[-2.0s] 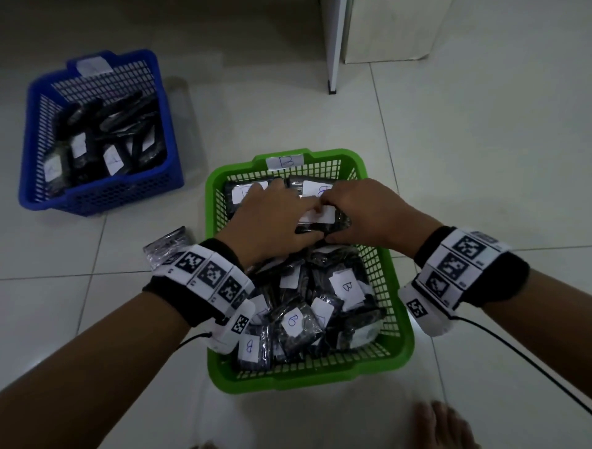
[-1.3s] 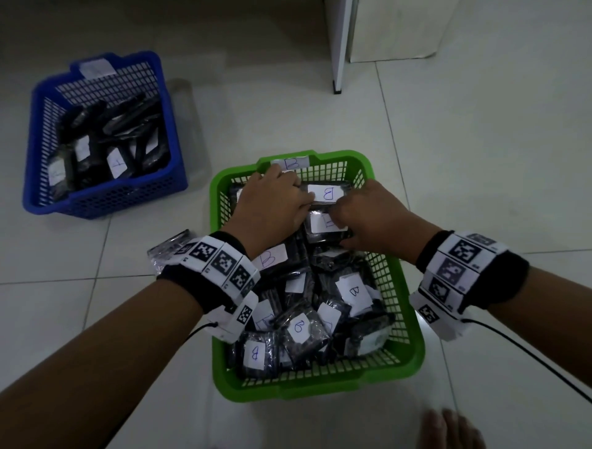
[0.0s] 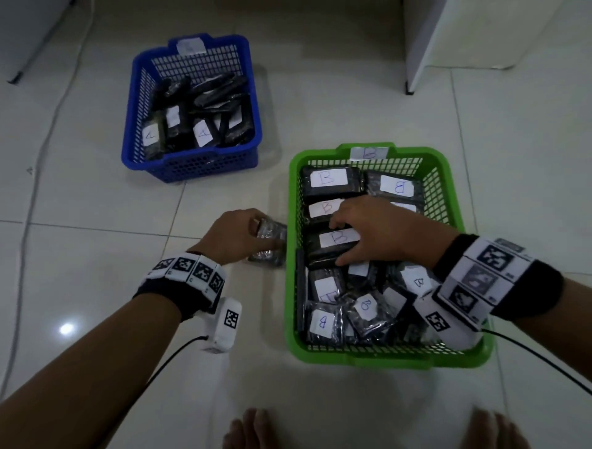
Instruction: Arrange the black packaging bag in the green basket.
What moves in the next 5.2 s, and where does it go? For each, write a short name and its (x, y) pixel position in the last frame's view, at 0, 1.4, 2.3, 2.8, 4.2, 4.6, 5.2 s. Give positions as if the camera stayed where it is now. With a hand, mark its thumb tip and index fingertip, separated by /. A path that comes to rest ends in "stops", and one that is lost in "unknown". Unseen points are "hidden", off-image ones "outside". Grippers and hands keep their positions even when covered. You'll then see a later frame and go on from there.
bubble-wrapped black packet labelled B: (268, 241) (343, 222) (353, 178) (370, 183) (335, 182) (332, 179) (325, 178)
flat black packet with wide B label: hidden (417, 216) (442, 208) stops
small black packet labelled B: hidden hidden (384, 182) (401, 175) (414, 177) stops
long black packet labelled B: (337, 241) (383, 232) stops
left hand: (282, 245)/(265, 228) (355, 239)/(349, 207) (367, 206)/(357, 161) (383, 218)/(395, 185) (390, 242)/(394, 196) (391, 239)/(392, 187) (390, 242)/(378, 210)
right hand: (337, 265)/(333, 229) (400, 249)/(403, 229) (397, 196)/(396, 187) (408, 216)/(405, 201) (411, 313)/(396, 265) (405, 302)/(400, 251) (405, 301)/(402, 245)

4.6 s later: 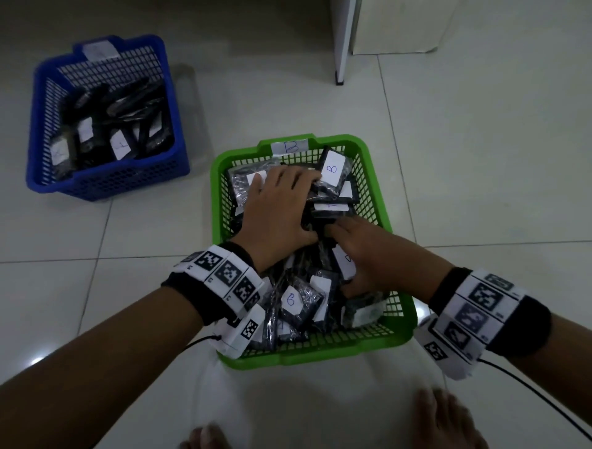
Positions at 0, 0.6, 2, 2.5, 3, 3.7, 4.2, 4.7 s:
bubble-wrapped black packet labelled B: (252, 181) (245, 180) (229, 182) (266, 175) (259, 171) (248, 165) (268, 182) (278, 195)
small black packet labelled B: (333, 169) (333, 169) (346, 157) (350, 145) (342, 160) (339, 199) (339, 221) (341, 224)
left hand: (321, 234)/(316, 181) (320, 238)/(307, 207) (312, 202)/(299, 172) (294, 194)/(276, 165) (288, 184)/(287, 158) (255, 157)/(238, 135) (281, 181)/(262, 155) (296, 206)/(275, 172)
right hand: (338, 296)/(332, 245) (340, 294)/(335, 238) (353, 164)/(337, 160) (375, 152)/(359, 136) (352, 161)/(356, 151) (347, 202)/(337, 174) (352, 222)/(350, 201) (372, 329)/(355, 294)

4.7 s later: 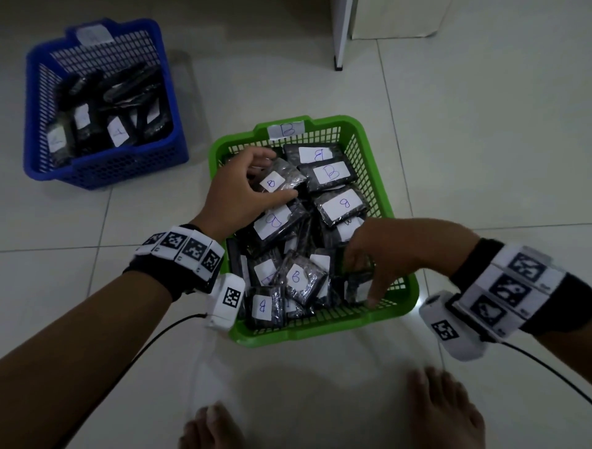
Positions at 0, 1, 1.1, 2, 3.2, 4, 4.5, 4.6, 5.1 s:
bubble-wrapped black packet labelled B: (278, 180) (279, 180) (273, 182) (259, 188) stops
black packet with green B label: (361, 289) (336, 185) (334, 184) (331, 172) (336, 167) stops
long black packet labelled B: (275, 222) (275, 222) (275, 222) (281, 224) (351, 288) (343, 293) stops
flat black packet labelled B: hidden hidden hidden hidden hidden (298, 253) (319, 252) (329, 257) (348, 272)
left hand: (297, 191)/(275, 157) (281, 202)/(281, 202) (268, 197)/(269, 197) (273, 253)/(268, 223) (321, 304)/(318, 251) (296, 242)/(280, 234) (315, 243)/(306, 240) (324, 252)/(315, 252) (308, 241)/(310, 239)
right hand: (372, 310)/(356, 277) (329, 185)/(331, 163) (324, 184)/(328, 161) (321, 202)/(322, 172) (360, 312)/(345, 283) (350, 280)/(340, 272) (359, 263)/(345, 232) (351, 287)/(327, 246) (356, 298)/(351, 264)

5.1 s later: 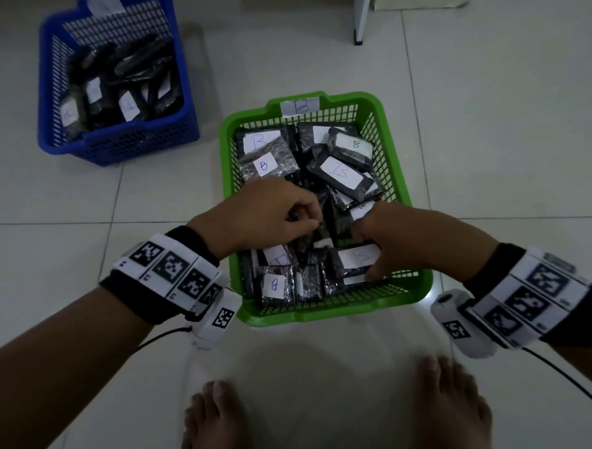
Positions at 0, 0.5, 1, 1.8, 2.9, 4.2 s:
square shiny black packet labelled B: (277, 285) (277, 285) (267, 287) (280, 261) (271, 250) (273, 250)
flat black packet labelled B: (358, 257) (355, 248) (351, 252) (343, 250) hidden hidden
olive-black packet labelled B: hidden hidden (321, 249) (321, 249) (301, 262) (304, 262)
left hand: (318, 223)/(320, 222) (325, 304)/(319, 248) (299, 302)/(309, 256) (258, 291)/(290, 253) (253, 283)/(286, 252) (247, 280)/(281, 245)
right hand: (365, 284)/(362, 249) (352, 279)/(339, 251) (355, 272)/(340, 247) (334, 261)/(337, 252) (301, 251)/(321, 252) (292, 253)/(318, 251)

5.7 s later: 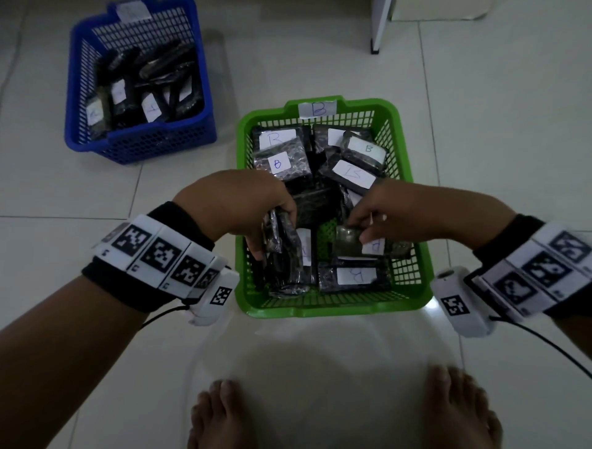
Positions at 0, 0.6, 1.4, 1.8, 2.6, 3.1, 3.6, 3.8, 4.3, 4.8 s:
square shiny black packet labelled B: hidden hidden hidden (296, 231) (294, 203) (294, 205) (294, 204) (294, 201) (289, 187) (294, 208)
square shiny black packet labelled B: (282, 243) (283, 242) (286, 247) (320, 253) (332, 264) (359, 269) (375, 272) stops
olive-black packet labelled B: (370, 244) (357, 277) (360, 281) (343, 280) stops
large black packet labelled B: hidden hidden hidden hidden (322, 223) (322, 223) (322, 223) (322, 223) (328, 232) (356, 198)
left hand: (254, 263)/(284, 232) (260, 267)/(289, 236) (265, 270)/(294, 239) (292, 264)/(316, 230) (297, 185)/(303, 190) (301, 183)/(304, 189) (299, 184)/(302, 183) (298, 181)/(302, 182) (287, 167)/(292, 170) (296, 189)/(291, 188)
right hand: (359, 243)/(350, 236) (355, 275)/(342, 257) (341, 278)/(315, 266) (343, 253)/(333, 237) (330, 268)/(325, 245) (368, 288)/(359, 274) (375, 289)/(366, 257) (371, 283)/(375, 257) (322, 249)/(332, 246) (369, 220)/(370, 176)

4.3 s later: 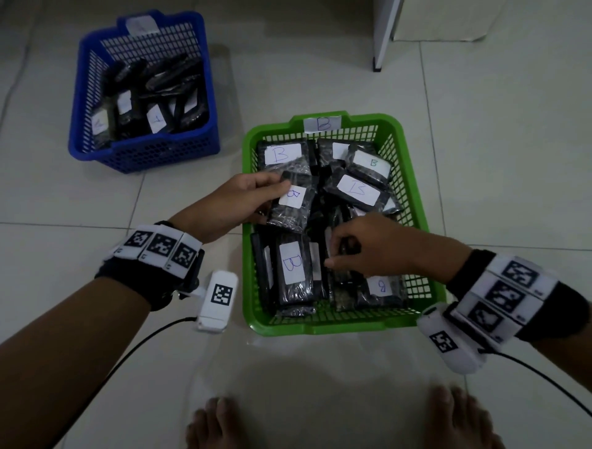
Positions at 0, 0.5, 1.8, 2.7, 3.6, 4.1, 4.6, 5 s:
square shiny black packet labelled B: (292, 201) (296, 222) hidden hidden (301, 245) (301, 224) (338, 261) (344, 259)
square shiny black packet labelled B: (380, 288) (380, 288) (397, 250) (396, 246) (357, 260) (359, 290) stops
large black packet labelled B: (331, 248) (361, 215) (324, 271) (379, 290) (371, 291) stops
left hand: (291, 181)/(296, 184) (299, 204)/(294, 202) (304, 274)/(314, 254) (358, 286)/(360, 272) (312, 268)/(299, 241) (292, 211)/(289, 222) (281, 255)/(270, 231) (292, 255)/(281, 235)
right hand: (325, 264)/(334, 261) (372, 237)/(373, 192) (390, 243)/(384, 235) (377, 225)/(367, 229) (357, 243)/(343, 228) (341, 237)/(342, 226) (339, 267)/(343, 263) (353, 269)/(348, 262)

